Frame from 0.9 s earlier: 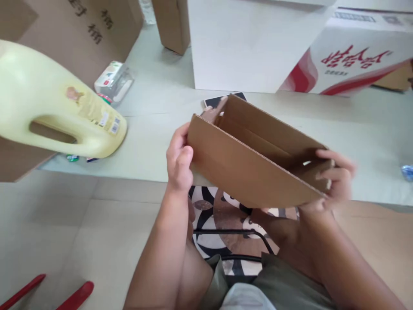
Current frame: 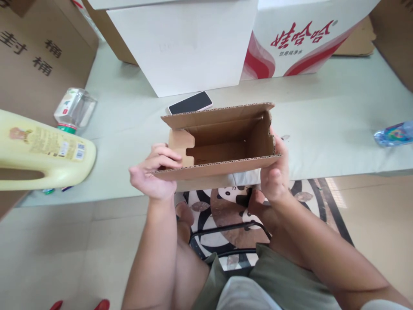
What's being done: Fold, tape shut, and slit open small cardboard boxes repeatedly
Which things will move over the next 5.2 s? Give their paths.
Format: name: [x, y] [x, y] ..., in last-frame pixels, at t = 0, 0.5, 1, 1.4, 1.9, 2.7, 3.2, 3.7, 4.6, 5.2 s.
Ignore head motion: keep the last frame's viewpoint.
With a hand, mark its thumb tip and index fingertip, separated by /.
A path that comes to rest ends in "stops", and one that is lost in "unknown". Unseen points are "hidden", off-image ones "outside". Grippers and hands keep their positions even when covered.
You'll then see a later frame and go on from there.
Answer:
small brown cardboard box: [219, 145] [215, 146] [217, 145] [216, 153] [216, 151] stops
left hand: [132, 164]/[178, 170] [142, 162]/[184, 156] [175, 155]/[174, 143] [180, 167]/[154, 128] [173, 157]/[175, 154] [170, 148]/[179, 141] [176, 149]/[181, 147] [176, 148]/[178, 146] [177, 145]/[176, 143] [178, 148]/[171, 144]
right hand: [267, 177]/[271, 137] [255, 180]/[258, 152] [263, 149]/[271, 132] [262, 155]/[272, 126] [263, 152]/[258, 135] [264, 151]/[257, 124] [262, 148]/[258, 125] [263, 149]/[258, 125] [262, 151]/[260, 123] [273, 150]/[265, 120]

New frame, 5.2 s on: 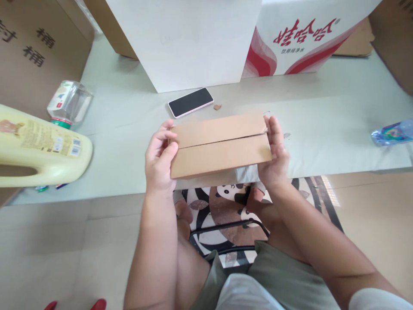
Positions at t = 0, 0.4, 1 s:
small brown cardboard box: [220, 145] [207, 138] [212, 104]
left hand: [180, 143]/[173, 139] [162, 142]/[155, 141] [170, 136]/[175, 133]
right hand: [276, 146]/[268, 117] [252, 142]/[244, 129] [242, 165]/[240, 128]

